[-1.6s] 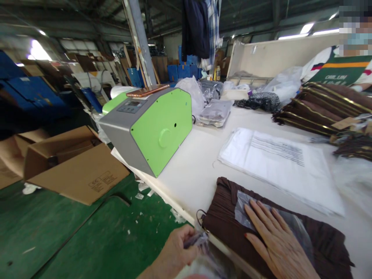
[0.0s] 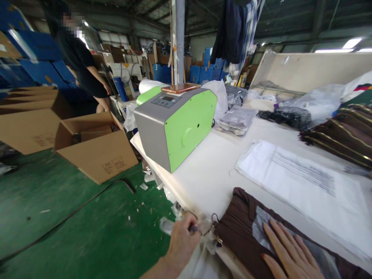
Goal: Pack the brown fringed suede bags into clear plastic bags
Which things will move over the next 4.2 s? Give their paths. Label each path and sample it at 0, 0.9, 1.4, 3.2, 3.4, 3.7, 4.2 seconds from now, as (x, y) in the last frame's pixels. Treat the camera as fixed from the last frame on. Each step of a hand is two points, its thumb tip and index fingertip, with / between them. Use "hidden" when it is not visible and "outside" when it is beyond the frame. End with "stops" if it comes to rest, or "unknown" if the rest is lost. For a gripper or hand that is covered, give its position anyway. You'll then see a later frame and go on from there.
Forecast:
plastic-wrapped strap: (177, 228) (263, 196) (278, 231) (271, 239) stops
brown cardboard hang tag: hidden hidden hidden (256, 270) (260, 271) (272, 271) hidden
left hand: (196, 233)/(198, 233) (248, 227)/(249, 228) (248, 243)/(248, 241) (255, 253)/(242, 237) (258, 250)/(240, 233) (243, 244)/(242, 237) (258, 193)/(259, 194)
right hand: (268, 258)/(266, 226) (265, 253)/(272, 227) (277, 261)/(283, 244) unknown

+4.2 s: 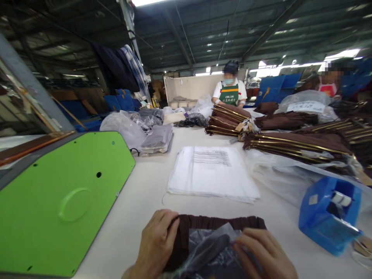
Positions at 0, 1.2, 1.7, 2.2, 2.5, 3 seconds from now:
left hand: (175, 218)/(178, 216) (194, 189)/(196, 189) (200, 187)/(192, 189) (186, 193)/(191, 195) (191, 183)/(192, 186) (163, 185)/(166, 188)

